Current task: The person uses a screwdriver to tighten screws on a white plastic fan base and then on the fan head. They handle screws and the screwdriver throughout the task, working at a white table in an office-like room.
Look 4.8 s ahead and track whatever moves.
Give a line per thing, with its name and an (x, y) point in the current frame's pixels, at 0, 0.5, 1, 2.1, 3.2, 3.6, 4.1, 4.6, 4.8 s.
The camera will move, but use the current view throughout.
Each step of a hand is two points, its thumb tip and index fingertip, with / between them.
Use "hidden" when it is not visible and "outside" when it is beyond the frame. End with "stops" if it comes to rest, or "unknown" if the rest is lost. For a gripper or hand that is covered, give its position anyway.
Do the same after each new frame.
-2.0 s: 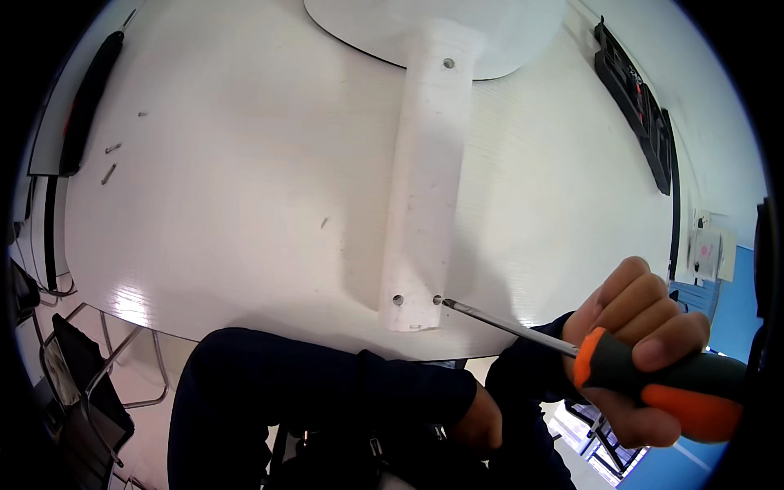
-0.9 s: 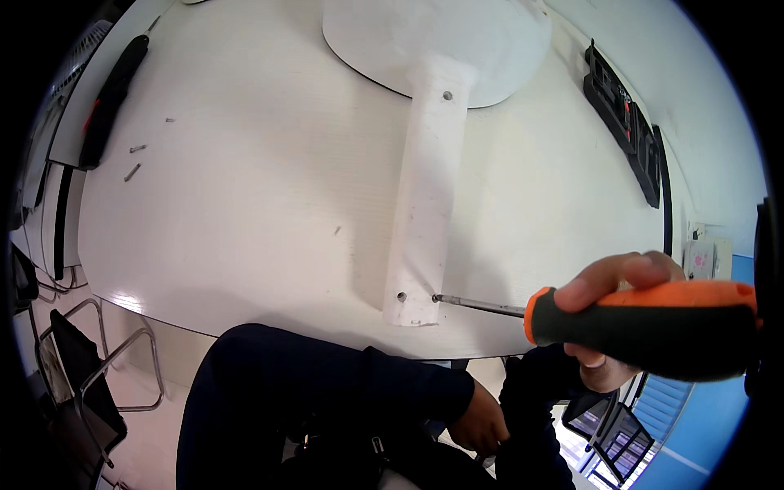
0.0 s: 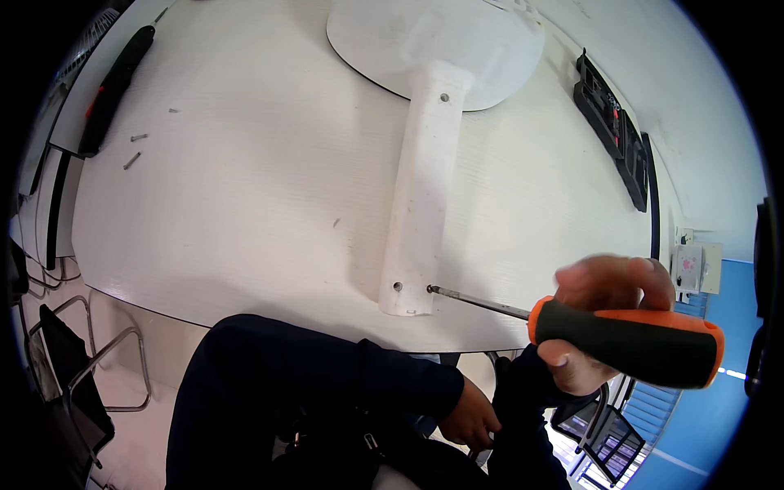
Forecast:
orange and black screwdriver: (573, 328) (568, 322) (573, 329) (575, 319) (571, 310) (570, 311) (567, 341) (568, 332) (573, 316)
left hand: (459, 436)/(464, 431) (455, 438)/(461, 429) (449, 437)/(461, 429) (454, 435)/(458, 426) (441, 437)/(451, 422) (442, 432)/(450, 420) (447, 428)/(451, 419) (446, 431)/(453, 419) (444, 435)/(453, 419)
right hand: (509, 368)/(621, 254) (515, 360)/(619, 239) (520, 346)/(628, 241) (522, 346)/(627, 253) (544, 353)/(641, 203) (571, 350)/(676, 210) (537, 389)/(689, 245) (519, 385)/(605, 283) (525, 355)/(622, 221)

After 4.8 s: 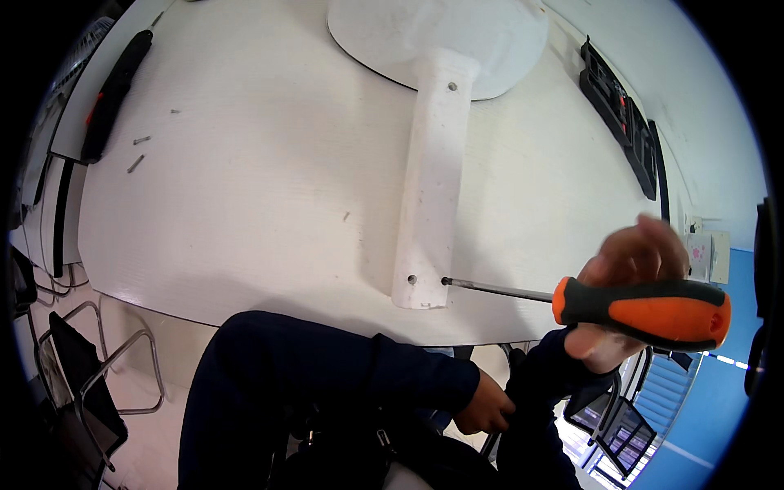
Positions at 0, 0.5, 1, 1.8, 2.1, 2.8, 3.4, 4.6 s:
orange and black screwdriver: (593, 305) (591, 306) (587, 323) (592, 302) (590, 308) (574, 255) (588, 242) (587, 262)
small metal screw: (445, 281) (443, 280) (444, 280) (443, 281) (443, 281) (456, 303) (552, 354) hidden
left hand: (460, 429)/(469, 412) (462, 422)/(469, 411) (469, 420)/(469, 409) (463, 424)/(471, 410) (472, 418)/(471, 410) (539, 431)/(548, 417) (680, 253)/(712, 168) unknown
right hand: (545, 346)/(638, 208) (560, 354)/(664, 188) (569, 368)/(671, 196) (591, 354)/(678, 196) (564, 340)/(691, 207) (516, 277)/(557, 247) (547, 274)/(528, 188) (502, 307)/(527, 228)

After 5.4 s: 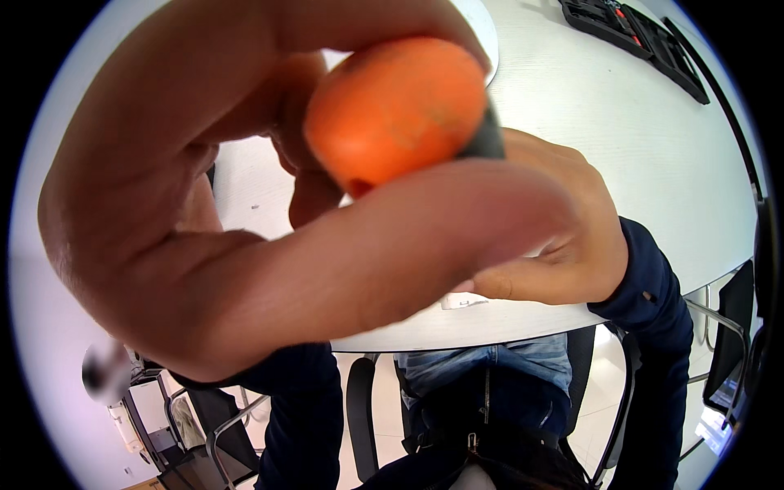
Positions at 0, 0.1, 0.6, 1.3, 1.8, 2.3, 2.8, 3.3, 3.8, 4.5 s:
orange and black screwdriver: (423, 135) (407, 136) (509, 157) (490, 123) (480, 119) (484, 155) (574, 183) (563, 178) (496, 158) (522, 147)
left hand: (335, 250)/(307, 23) (327, 251)/(316, 36) (353, 141)/(297, 1) (428, 218)/(370, 84) (461, 230)/(417, 88) (466, 228)/(409, 91) (531, 229)/(472, 101) (435, 242)/(384, 97) (470, 253)/(431, 103) (537, 249)/(514, 107)
right hand: (467, 283)/(439, 196) (471, 285)/(440, 197) (470, 282)/(439, 164) (477, 274)/(451, 149) (482, 277)/(444, 163) (481, 284)/(444, 169) (479, 289)/(474, 205) (462, 292)/(479, 228) (468, 291)/(460, 220) (451, 298)/(470, 233)

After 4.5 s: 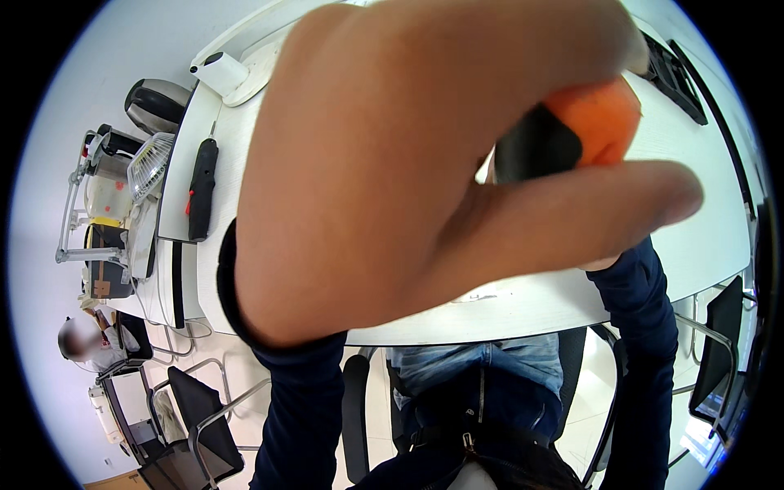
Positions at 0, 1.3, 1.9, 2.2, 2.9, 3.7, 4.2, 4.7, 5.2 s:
orange and black screwdriver: (557, 141) (601, 176) (575, 169) (560, 91) (587, 149) (573, 107) (582, 127) (650, 134) (586, 157)
small metal screw: (258, 193) (258, 193) (258, 193) (258, 193) (258, 193) (258, 193) (258, 193) (258, 193) (270, 184)
left hand: (574, 226)/(557, 106) (596, 223)/(589, 120) (580, 218)/(570, 118) (568, 220)/(560, 129) (587, 225)/(586, 142) (589, 205)/(588, 138) (549, 181)/(539, 113) (607, 150)/(573, 41) (255, 181)/(241, 197)
right hand: (480, 280)/(498, 219) (498, 274)/(475, 176) (489, 260)/(507, 211) (493, 250)/(512, 199) (525, 228)/(505, 166) (492, 258)/(491, 167) (502, 256)/(493, 193) (544, 186)/(535, 156) (584, 158)/(551, 141)

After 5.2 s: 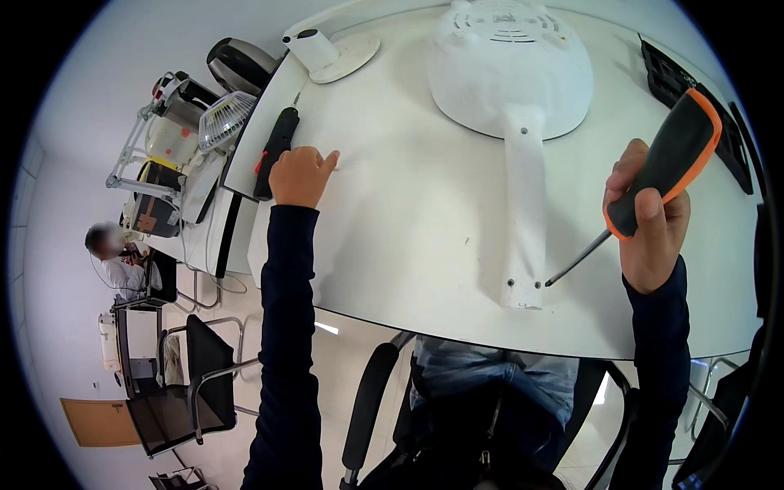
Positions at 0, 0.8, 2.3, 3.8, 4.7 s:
orange and black screwdriver: (639, 200) (630, 195) (654, 184) (649, 213) (634, 207)
small metal screw: (350, 163) (371, 155) (488, 225) (521, 281) (521, 280)
left hand: (333, 158)/(316, 169) (374, 158)/(373, 149) (473, 233)/(475, 207) (470, 260)/(468, 235) (517, 293)/(515, 277)
right hand: (638, 199)/(614, 181) (655, 174)/(605, 155) (690, 186)/(645, 149) (671, 208)/(636, 171) (646, 191)/(638, 163)

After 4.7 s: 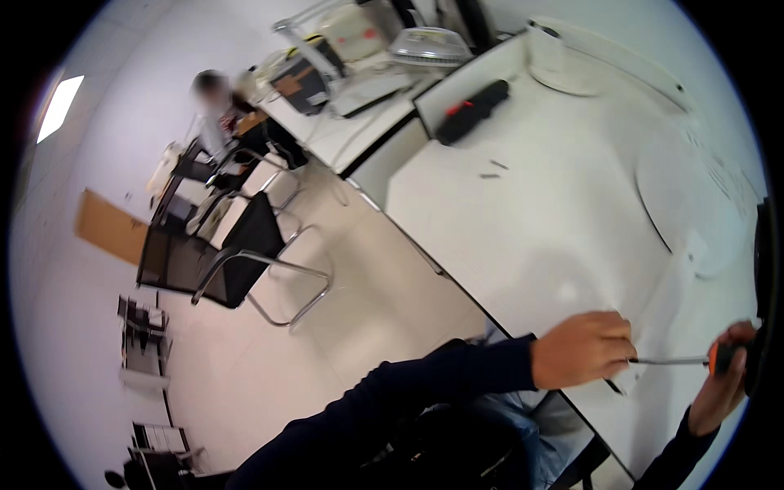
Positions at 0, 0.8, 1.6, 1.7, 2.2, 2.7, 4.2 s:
orange and black screwdriver: (717, 359) (721, 360) (720, 323) (720, 323) (716, 323) (710, 319) (754, 321)
small metal screw: (631, 360) (624, 348) (650, 361) (651, 363) (653, 364) (652, 364) hidden
left hand: (621, 368)/(630, 355) (622, 360)/(621, 350) (617, 329)/(622, 318) (617, 328)/(622, 319) (617, 327)/(620, 321) (617, 328)/(620, 324) (742, 350)/(753, 317)
right hand: (731, 354)/(733, 332) (725, 363)/(727, 343) (716, 312)/(717, 300) (712, 314)/(715, 301) (703, 322)/(713, 305) (684, 327)/(698, 303) (692, 349)/(717, 320)

